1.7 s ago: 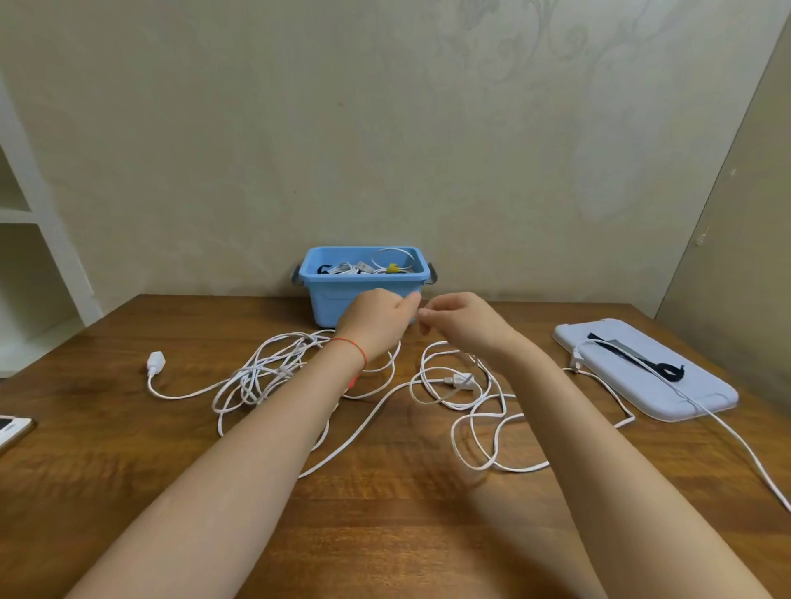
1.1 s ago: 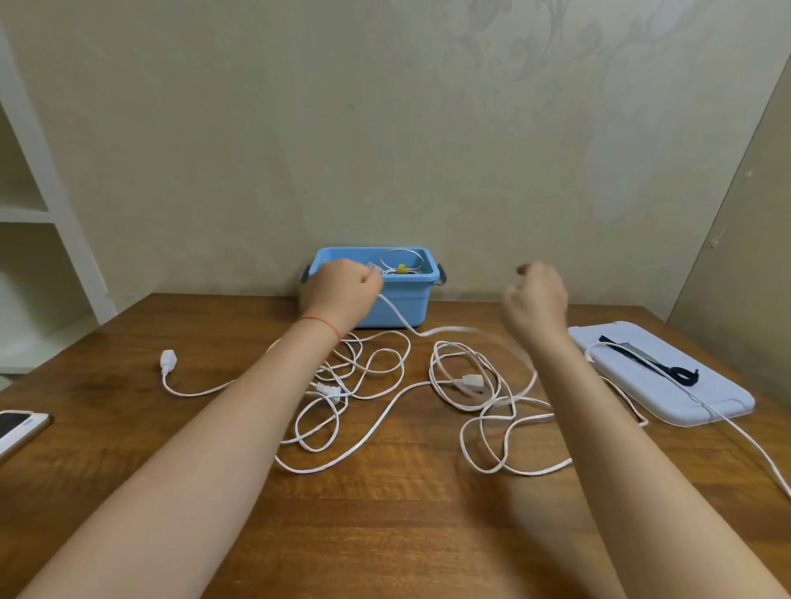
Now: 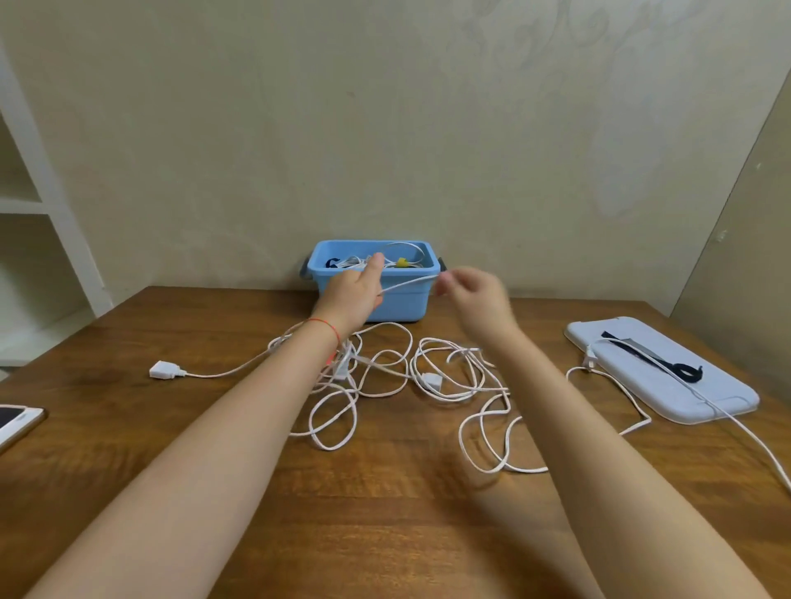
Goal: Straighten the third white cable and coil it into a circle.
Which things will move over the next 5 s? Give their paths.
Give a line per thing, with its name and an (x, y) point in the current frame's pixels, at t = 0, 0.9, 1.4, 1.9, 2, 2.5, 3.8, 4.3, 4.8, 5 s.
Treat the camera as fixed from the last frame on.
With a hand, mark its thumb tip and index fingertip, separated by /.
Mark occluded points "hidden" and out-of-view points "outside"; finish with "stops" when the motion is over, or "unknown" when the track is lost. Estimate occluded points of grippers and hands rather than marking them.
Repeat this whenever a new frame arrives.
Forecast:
white extension cable: (476, 388) (471, 394) (460, 394) (458, 397) (457, 401) (477, 426) (466, 398) (458, 405) stops
white extension cable: (340, 371) (289, 368) (247, 361) stops
left hand: (377, 253)/(374, 303) (401, 372)/(396, 361) (384, 312)/(392, 327) (318, 308)/(333, 299) (319, 310)/(332, 301) (392, 330)/(398, 345) (406, 355)/(399, 375) (385, 334)/(387, 346) (316, 338)/(327, 339) (313, 329)/(319, 331)
right hand: (442, 276)/(432, 293) (454, 315)/(445, 324) (410, 337)/(399, 338) (456, 344)/(459, 344) (461, 344)/(467, 347) (396, 395)/(396, 395) (496, 330)/(500, 338) (422, 338)/(422, 357) (455, 348)/(457, 345) (470, 335)/(468, 333)

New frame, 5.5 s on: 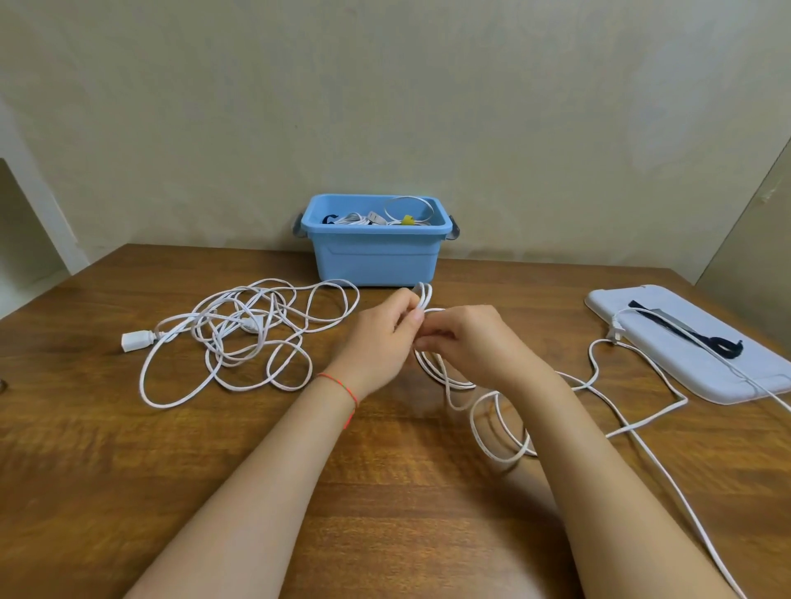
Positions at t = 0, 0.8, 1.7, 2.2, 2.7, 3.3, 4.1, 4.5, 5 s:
white extension cable: (457, 383) (471, 387) (468, 388) (460, 387) (481, 389) (460, 396) (464, 367) (476, 359) (473, 356)
left hand: (419, 308)/(418, 323) (353, 274)/(344, 306) (363, 294)/(362, 313) (405, 306)/(400, 330) (302, 295)/(308, 306) (359, 273)/(370, 285) (409, 308)/(402, 334) (338, 297)/(328, 313) (319, 290)/(331, 304)
right hand: (414, 342)/(410, 349) (519, 273)/(514, 283) (445, 322)/(452, 330) (446, 315)/(436, 281) (497, 302)/(499, 311) (405, 368)/(408, 378) (520, 288)/(518, 282) (565, 306)/(555, 288) (539, 299)/(536, 282)

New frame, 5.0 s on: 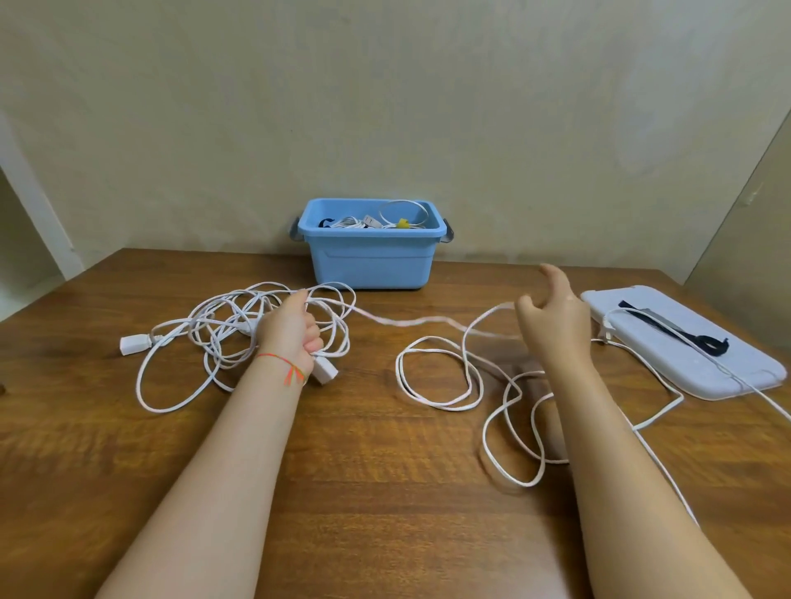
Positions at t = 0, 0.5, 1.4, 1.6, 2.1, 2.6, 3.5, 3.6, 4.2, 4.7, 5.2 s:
white extension cable: (467, 356) (421, 369) (417, 372) (425, 368) (453, 346) (424, 348) (444, 374) (443, 370) (417, 357) (422, 318) (427, 354)
left hand: (316, 292)/(327, 305) (379, 286)/(379, 311) (413, 292)/(390, 335) (396, 282)/(379, 322) (301, 291)/(302, 309) (345, 267)/(360, 291) (420, 321)/(396, 348) (415, 313)/(398, 342) (395, 299)/(399, 320) (401, 319)/(392, 335) (421, 307)/(421, 316)
right hand: (531, 299)/(528, 283) (408, 308)/(407, 322) (427, 287)/(451, 319) (436, 280)/(442, 321) (457, 322)/(461, 332) (427, 336)/(424, 343) (458, 301)/(460, 316) (473, 305)/(481, 309) (405, 312)/(400, 312) (436, 304)/(435, 313) (432, 310)/(427, 313)

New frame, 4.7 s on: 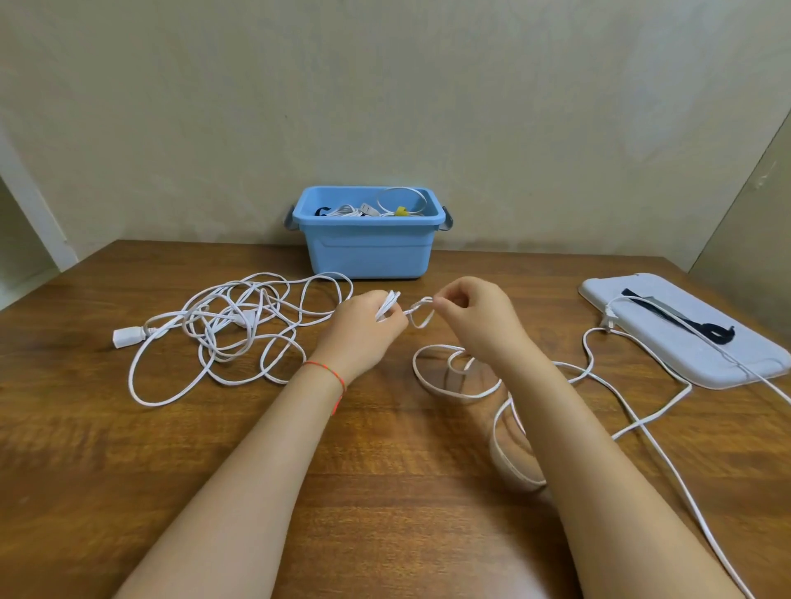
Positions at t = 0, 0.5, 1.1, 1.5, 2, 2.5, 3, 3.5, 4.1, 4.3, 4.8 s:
white extension cable: (420, 309) (425, 345) (412, 298) (419, 342) (405, 351) (400, 346) (367, 337) (390, 338) (364, 317) (359, 320) (358, 350)
left hand: (398, 309)/(389, 326) (418, 296)/(418, 307) (391, 302)/(388, 314) (402, 297)/(402, 317) (393, 287)/(368, 313) (391, 295)/(361, 317) (365, 289)/(352, 308) (385, 292)/(364, 314) (310, 280)/(309, 300) (308, 279)/(309, 298) (340, 267)/(338, 294)
right hand: (434, 293)/(433, 303) (430, 300)/(425, 303) (441, 282)/(437, 296) (464, 334)/(457, 348) (408, 326)/(414, 311) (439, 298)/(444, 321) (527, 298)/(517, 287) (410, 303)/(411, 317) (491, 285)/(493, 302) (524, 279)/(531, 296) (406, 334)/(399, 335)

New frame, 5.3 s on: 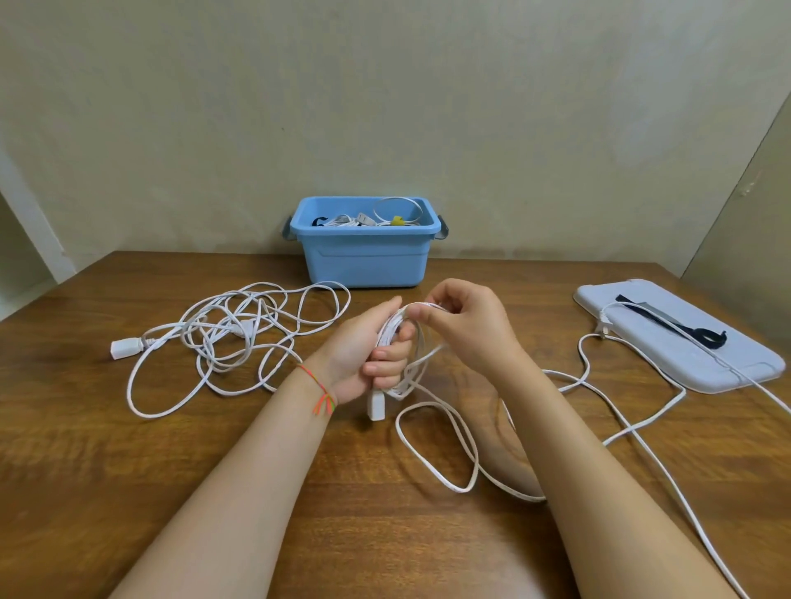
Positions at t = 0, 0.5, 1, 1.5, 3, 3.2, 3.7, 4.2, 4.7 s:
white extension cable: (410, 368) (384, 325) (353, 288) (351, 294) (347, 309) (348, 307) (359, 312) (351, 316) (397, 386)
left hand: (407, 300)/(401, 337) (337, 283)/(337, 307) (351, 250)/(345, 272) (320, 257)/(314, 272) (294, 284)/(303, 301) (303, 278)/(311, 299) (316, 283)/(318, 306) (343, 275)/(349, 299) (416, 319)/(408, 344)
right hand: (407, 306)/(427, 314) (451, 321)/(462, 337) (528, 223)/(531, 218) (510, 246)/(517, 286) (440, 340)/(444, 340) (428, 345)/(429, 357) (465, 313)/(470, 310) (413, 360)/(423, 359) (403, 339)/(419, 327)

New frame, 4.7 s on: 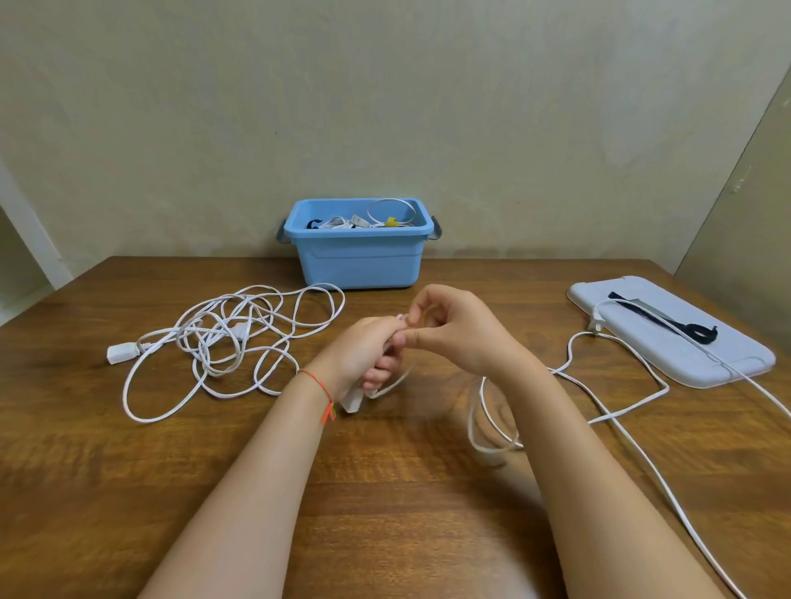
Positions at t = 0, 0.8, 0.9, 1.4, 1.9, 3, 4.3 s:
white extension cable: (389, 385) (357, 331) (352, 333) (364, 339) (370, 336) (385, 360) (381, 376)
left hand: (408, 319)/(399, 344) (311, 296)/(314, 321) (304, 299)/(308, 323) (347, 294)/(340, 326) (337, 292)/(338, 320) (428, 337)/(407, 346) (406, 332)/(400, 355)
right hand: (395, 339)/(410, 327) (487, 282)/(481, 294) (470, 286)/(466, 297) (498, 297)/(493, 280) (397, 323)/(406, 330) (408, 304)/(407, 336) (470, 215)/(463, 228)

